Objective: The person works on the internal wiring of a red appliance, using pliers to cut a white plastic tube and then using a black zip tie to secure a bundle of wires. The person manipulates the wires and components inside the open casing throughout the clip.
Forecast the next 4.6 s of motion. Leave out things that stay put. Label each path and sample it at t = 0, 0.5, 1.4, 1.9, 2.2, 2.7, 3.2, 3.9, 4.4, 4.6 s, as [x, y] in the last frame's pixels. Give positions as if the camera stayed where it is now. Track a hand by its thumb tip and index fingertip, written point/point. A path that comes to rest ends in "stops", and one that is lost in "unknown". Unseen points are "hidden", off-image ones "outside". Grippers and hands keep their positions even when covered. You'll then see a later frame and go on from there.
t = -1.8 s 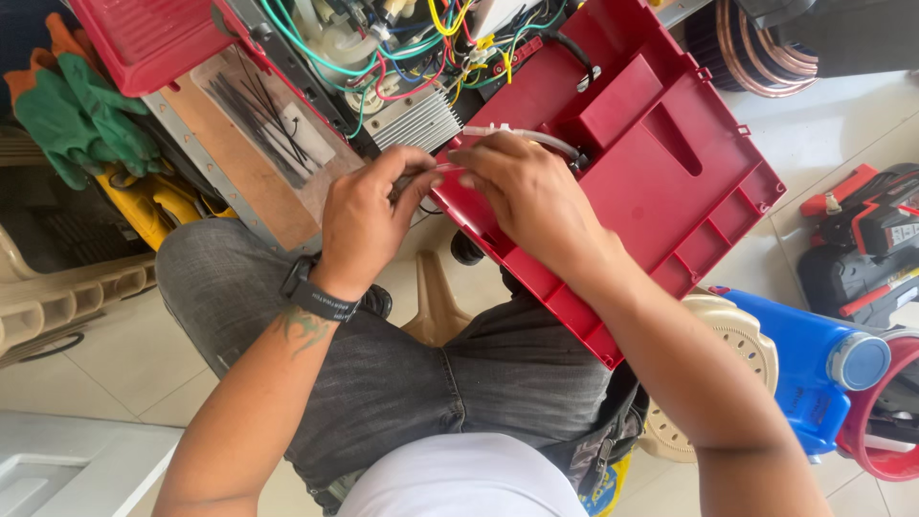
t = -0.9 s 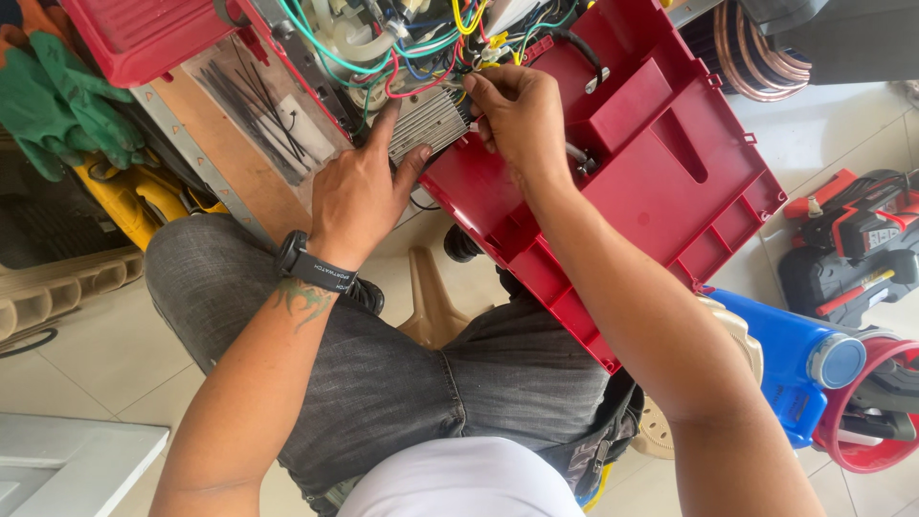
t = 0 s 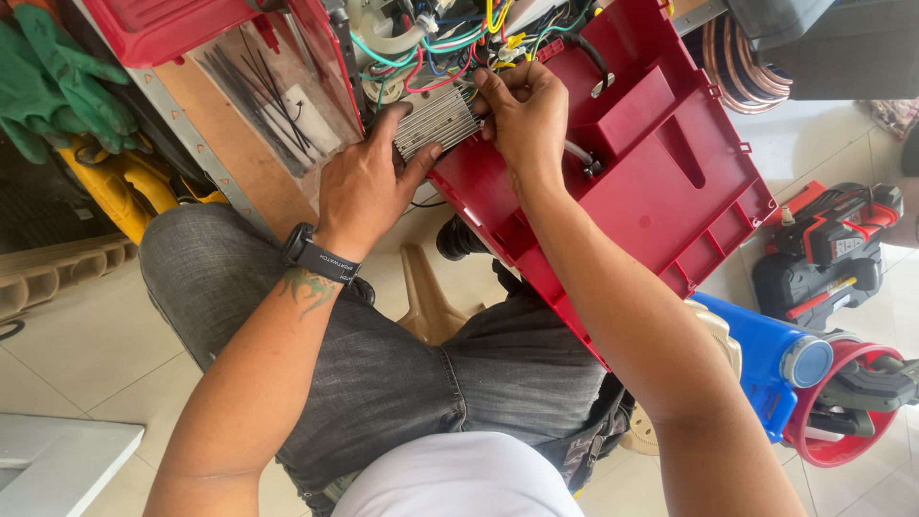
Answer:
white plastic tube with connector: [576, 151] [576, 152] [575, 154] [577, 156] [578, 157] [570, 143] [574, 154] [508, 114] [509, 116] [518, 119]
left hand: [436, 148]/[406, 103] [432, 147]/[403, 105] [435, 149]/[402, 103] [422, 146]/[397, 100] [388, 169]/[403, 122] [350, 138]/[342, 126] [344, 147]/[311, 91] [365, 161]/[358, 145] [489, 103]/[493, 87] [492, 90]/[494, 90]

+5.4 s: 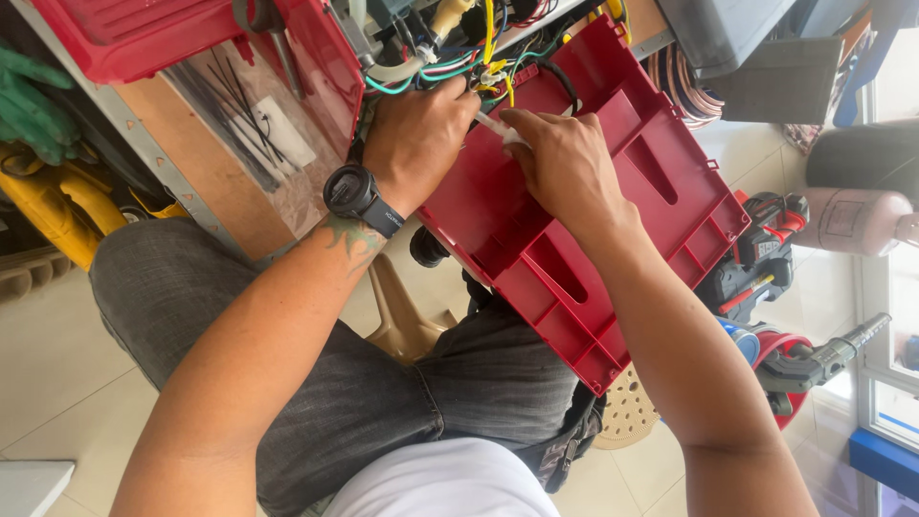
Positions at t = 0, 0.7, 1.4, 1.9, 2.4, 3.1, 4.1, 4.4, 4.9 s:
red plastic cover panel: [592, 204] [592, 204] [647, 222] [662, 225] [656, 204] [669, 203] [638, 177] [631, 175] [644, 180]
white plastic tube with connector: [505, 135] [511, 142] [511, 135] [502, 137] [497, 125] [489, 111] [463, 102] stops
left hand: [459, 111]/[460, 118] [466, 108]/[464, 115] [457, 119]/[455, 123] [461, 145]/[467, 127] [421, 106]/[440, 81] [431, 122]/[450, 93] [356, 212]/[377, 208] [356, 211]/[381, 194] [353, 202]/[377, 187]
right hand: [511, 146]/[509, 115] [570, 159]/[563, 103] [706, 324]/[709, 276] [775, 301]/[779, 230] [775, 284]/[802, 214] [788, 265]/[783, 217] unknown

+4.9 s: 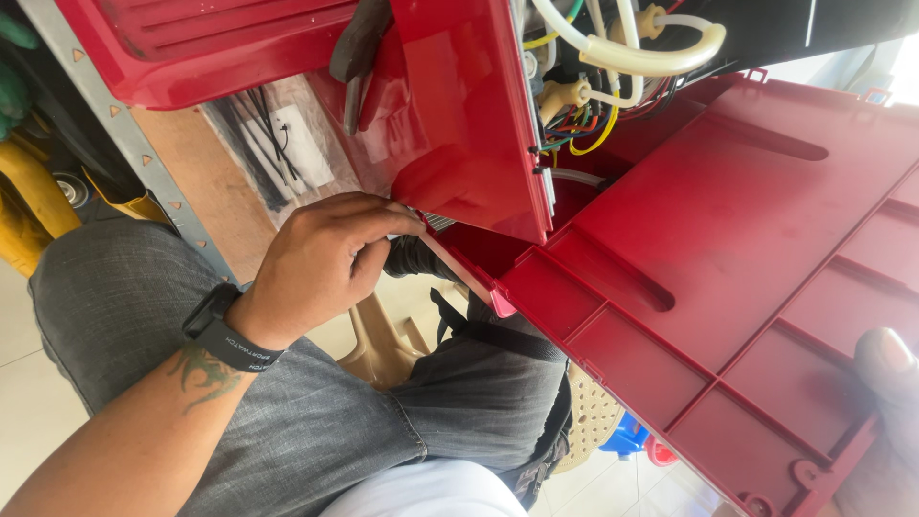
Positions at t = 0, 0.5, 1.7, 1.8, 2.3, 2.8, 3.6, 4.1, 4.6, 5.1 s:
red plastic cover panel: [725, 273] [729, 275] [723, 274] [723, 274] [719, 277] [714, 279] [658, 266] [569, 268] [546, 266] [536, 250]
left hand: [386, 236]/[417, 223] [390, 235]/[421, 219] [402, 234]/[418, 212] [402, 234]/[419, 212] [403, 233]/[417, 213] [402, 233]/[419, 212] [482, 208]/[490, 187] [483, 231]/[477, 221] [457, 239]/[463, 225] [396, 194]/[354, 160]

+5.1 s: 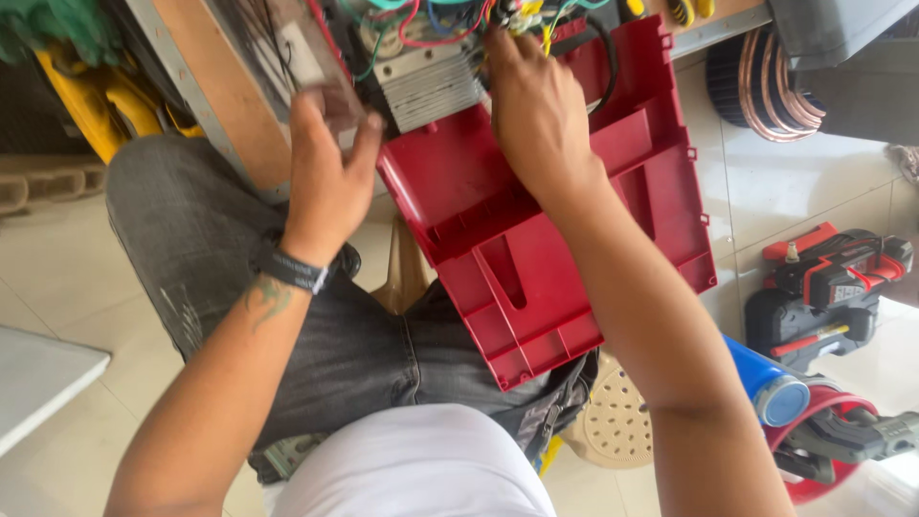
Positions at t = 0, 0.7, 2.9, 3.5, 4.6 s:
left hand: [380, 120]/[340, 83] [376, 66]/[345, 37] [375, 65]/[339, 25] [370, 71]/[320, 10] [379, 70]/[322, 9]
right hand: [499, 64]/[493, 36] [488, 41]/[472, 26] [484, 19]/[486, 18] [452, 22]/[454, 17] [445, 19]/[452, 20]

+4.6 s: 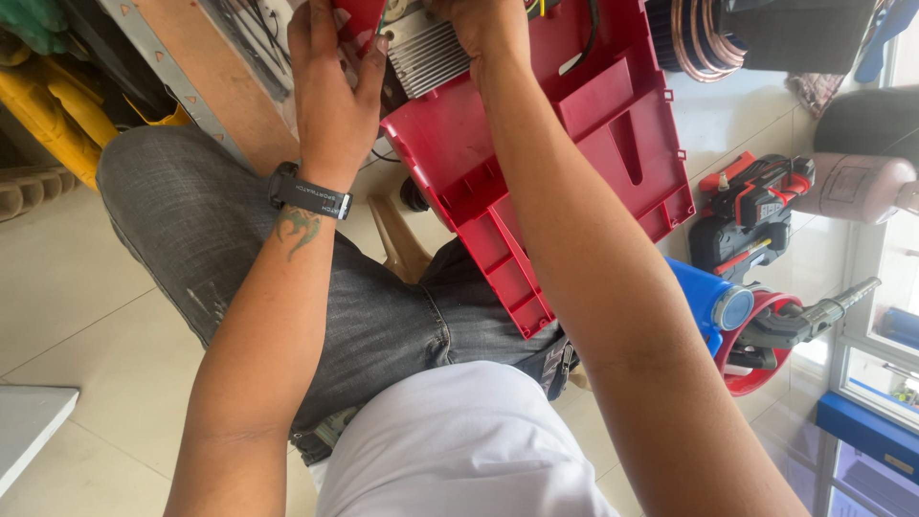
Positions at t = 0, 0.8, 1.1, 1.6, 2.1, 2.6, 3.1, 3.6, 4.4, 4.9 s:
white plastic tube with connector: hidden hidden hidden hidden [517, 89] [516, 73] [521, 52] [517, 59] [524, 80] [514, 85]
left hand: [379, 49]/outside [379, 51]/outside [393, 69]/[379, 60] [431, 73]/[434, 29] [445, 68]/[436, 28] [481, 31]/[480, 18] [490, 28]/outside [496, 28]/outside [501, 79]/[512, 51] [497, 83]/[497, 77]
right hand: outside outside/[501, 2] [502, 21]/outside [493, 12]/outside [500, 19]/outside [499, 84]/[511, 56] [505, 77]/[523, 47] [506, 86]/[520, 57] [512, 107]/[515, 75] [509, 112]/[514, 88]

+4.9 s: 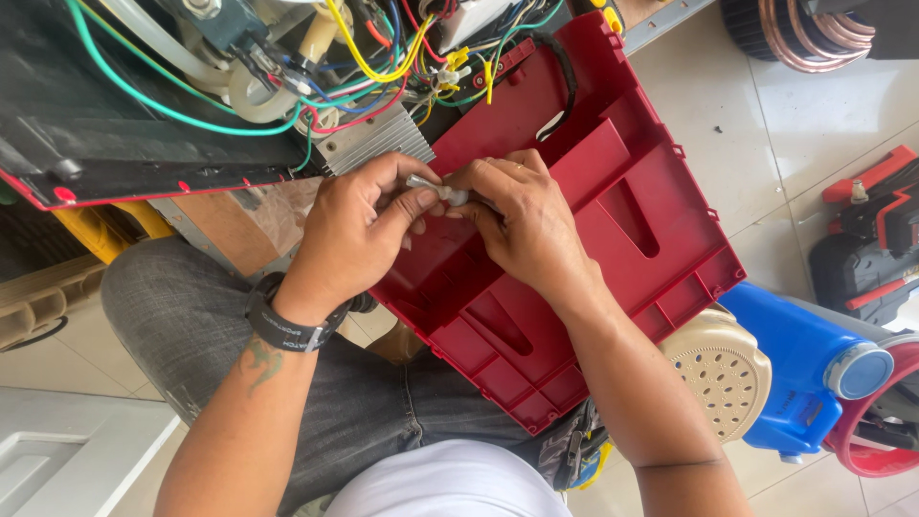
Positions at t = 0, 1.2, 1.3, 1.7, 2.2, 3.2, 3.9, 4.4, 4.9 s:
white plastic tube with connector: [449, 194] [449, 224] [450, 221] [490, 243] [466, 240] stops
yellow and black cutting pliers: hidden hidden hidden [546, 329] [486, 329] [488, 317] [479, 323] [482, 322] [484, 317]
left hand: [431, 193]/[435, 182] [423, 236]/[435, 209] [428, 239]/[438, 212] [473, 268]/[480, 242] [441, 262]/[452, 235] stops

